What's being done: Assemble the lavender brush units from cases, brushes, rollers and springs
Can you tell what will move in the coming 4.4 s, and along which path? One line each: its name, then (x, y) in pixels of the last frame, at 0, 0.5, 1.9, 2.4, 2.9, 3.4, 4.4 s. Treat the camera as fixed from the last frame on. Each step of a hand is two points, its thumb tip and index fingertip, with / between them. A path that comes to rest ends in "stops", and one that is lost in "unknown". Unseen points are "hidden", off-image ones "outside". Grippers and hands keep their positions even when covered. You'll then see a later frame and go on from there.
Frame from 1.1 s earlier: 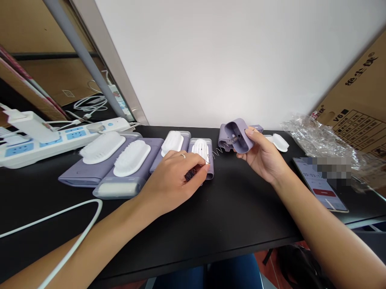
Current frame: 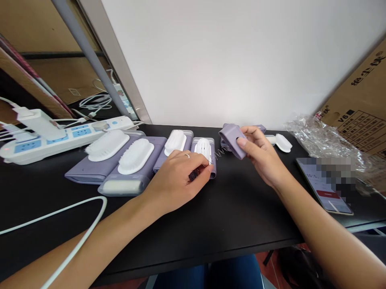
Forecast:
lavender end cap: (234, 141) (234, 142) (246, 142) (246, 141) (246, 140) (245, 140) (277, 124)
lavender case with white brush: (203, 154) (203, 154) (218, 159) (219, 159) (229, 170) (229, 171) (198, 138)
metal coil spring: (220, 152) (221, 153) (215, 133) (215, 136) (217, 134) (217, 134) (267, 112)
slotted lavender plate: hidden hidden (204, 131) (204, 136) (204, 133) (203, 132) (252, 107)
left hand: (209, 167)/(204, 176) (208, 168)/(203, 177) (205, 153)/(192, 146) (204, 159)/(192, 147) (210, 161)/(205, 162) (213, 160)/(213, 169) (173, 129)/(186, 129)
right hand: (237, 139)/(236, 135) (233, 140)/(233, 134) (250, 129)/(236, 140) (251, 132)/(237, 140) (249, 131)/(231, 144) (248, 131)/(230, 149) (289, 112)/(271, 124)

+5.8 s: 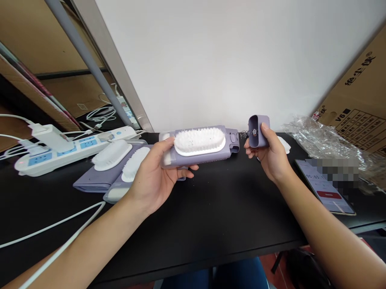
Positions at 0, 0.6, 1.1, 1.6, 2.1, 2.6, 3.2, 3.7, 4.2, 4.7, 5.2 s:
lavender end cap: (259, 132) (242, 143) (242, 144) (242, 147) (242, 148) (242, 151) (242, 153) (222, 176) (216, 171) (206, 178) (206, 178)
lavender case with white brush: (199, 147) (201, 148) (204, 149) (204, 150) (204, 151) (206, 153) (211, 156) (204, 154) (208, 154) (203, 158) (203, 158)
metal coil spring: (244, 134) hidden hidden hidden hidden hidden hidden (250, 145) stops
left hand: (179, 137)/(188, 138) (182, 138)/(189, 139) (186, 138)/(191, 142) (188, 139)/(190, 142) (189, 140)/(190, 144) (191, 143)/(191, 146) (195, 147)/(197, 149) (184, 137)/(179, 128) (191, 150)/(190, 136) (200, 161)/(205, 155) (199, 160)/(205, 157)
right hand: (262, 121)/(253, 134) (240, 135)/(235, 142) (241, 136)/(234, 141) (234, 141)/(229, 143) (234, 142)/(231, 144) (241, 136)/(231, 135) (242, 136)/(230, 135) (221, 159)/(215, 149) (218, 156)/(217, 151) (222, 159)/(219, 154) (232, 149)/(229, 144)

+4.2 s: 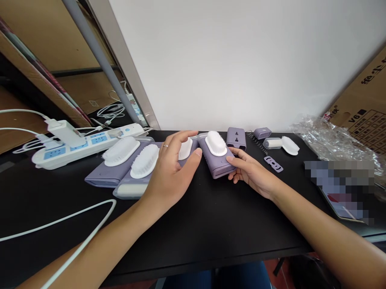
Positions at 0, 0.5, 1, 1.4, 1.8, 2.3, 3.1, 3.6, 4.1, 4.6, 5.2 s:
lavender end cap: (223, 171) (214, 177) stops
ribbed lavender case: (236, 138) (236, 138) (235, 139) (245, 132) (231, 138) (223, 142) (200, 153) (210, 155) (209, 153) stops
white roller: (274, 143) (274, 143) (274, 143) (274, 143) (274, 143) (274, 143) (257, 153) (258, 153) (255, 156) (248, 141) (236, 151)
left hand: (199, 148)/(198, 134) (208, 160)/(212, 153) (207, 159)/(212, 156) (205, 156)/(209, 153) (214, 161)/(201, 129) unknown
right hand: (225, 156)/(223, 150) (228, 158)/(225, 154) (238, 149)/(235, 143) (258, 134)/(255, 131) (239, 152)/(236, 142) (239, 151)/(234, 149) (254, 157)/(249, 147) (263, 147)/(259, 141) (252, 157)/(253, 155) (254, 132)/(252, 134) (239, 143)/(239, 141)

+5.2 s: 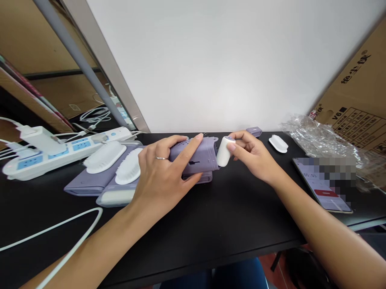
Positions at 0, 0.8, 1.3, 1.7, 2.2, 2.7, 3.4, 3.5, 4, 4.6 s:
ribbed lavender case: (194, 156) (195, 158) (195, 158) (195, 156) (184, 147) (187, 152) (189, 153) (190, 154) (197, 159) (196, 158)
white roller: (225, 152) (223, 155) (221, 152) (220, 151) (203, 139) (211, 145) (214, 147) (215, 148) (224, 156) (223, 155)
clear plastic cover: (263, 156) (263, 156) (263, 156) (263, 156) (263, 156) (245, 151) (240, 156) (238, 150) (224, 153) (223, 152)
left hand: (193, 165)/(198, 137) (193, 167)/(201, 140) (194, 166)/(200, 140) (193, 165)/(199, 140) (187, 154)/(179, 125) (192, 161)/(188, 132) (193, 163)/(190, 133) (194, 164)/(192, 133) (197, 170)/(201, 140) (197, 170)/(202, 140)
right hand: (225, 144)/(227, 142) (217, 156)/(217, 145) (217, 157)/(214, 147) (216, 154)/(209, 137) (248, 153)/(245, 147) (239, 155)/(246, 148) (239, 160)/(236, 146) (238, 155)/(235, 142) (227, 150)/(228, 143) (225, 149)/(229, 142)

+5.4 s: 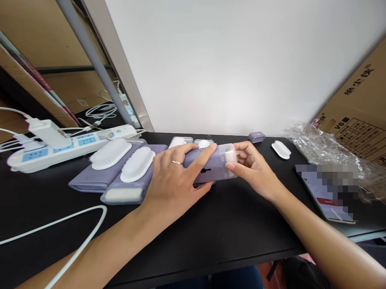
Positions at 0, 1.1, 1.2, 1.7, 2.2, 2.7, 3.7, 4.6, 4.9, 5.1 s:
metal coil spring: (226, 159) (226, 159) (225, 157) (220, 148) (234, 117) (223, 177) (216, 149) (223, 158) (220, 163) (219, 164)
slotted lavender plate: hidden (247, 164) (247, 155) (232, 148) (250, 132) (220, 171) (186, 140) (200, 149) (208, 154) (209, 155)
ribbed lavender case: (206, 165) (203, 170) (214, 198) (234, 212) (235, 205) stops
white roller: (230, 160) (206, 134) (231, 157) (236, 177) (229, 172) (229, 172) (229, 172) hidden hidden hidden
clear plastic cover: (227, 161) (206, 136) (231, 160) (236, 179) (230, 173) (230, 173) (230, 173) hidden hidden hidden
left hand: (201, 173)/(212, 147) (199, 147)/(214, 157) (217, 167)/(226, 185) (233, 188)/(223, 173) (225, 175)/(224, 168) (208, 173)/(223, 168) (190, 149)/(192, 140) (199, 157)/(202, 146) (203, 162)/(208, 149) (203, 164)/(210, 150)
right hand: (224, 163)/(229, 152) (248, 166)/(254, 167) (248, 160)/(251, 160) (223, 159)/(229, 158) (244, 140)/(245, 144) (228, 171)/(226, 181) (234, 156)/(230, 152) (220, 169)/(216, 160) (218, 172)/(216, 169) (220, 173)/(218, 174)

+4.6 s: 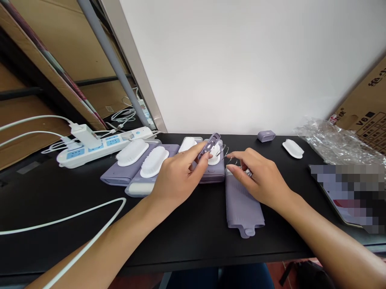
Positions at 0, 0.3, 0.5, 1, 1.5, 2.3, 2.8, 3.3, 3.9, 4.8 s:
slotted lavender plate: (209, 147) (216, 152) (217, 153) (220, 155) stops
left hand: (208, 155)/(211, 145) (211, 160)/(217, 148) (212, 162)/(218, 149) (213, 162)/(220, 151) (213, 162)/(218, 150) (213, 163)/(219, 150) (213, 163)/(220, 150) (213, 163)/(221, 151) (213, 164)/(220, 151) (217, 165)/(221, 150)
right hand: (228, 167)/(224, 158) (226, 170)/(224, 167) (227, 170)/(226, 172) (227, 169)/(230, 176) (227, 168)/(229, 175) (227, 169)/(231, 177) (227, 168)/(230, 177) (228, 165)/(230, 176) (227, 165)/(229, 175) (229, 162)/(232, 173)

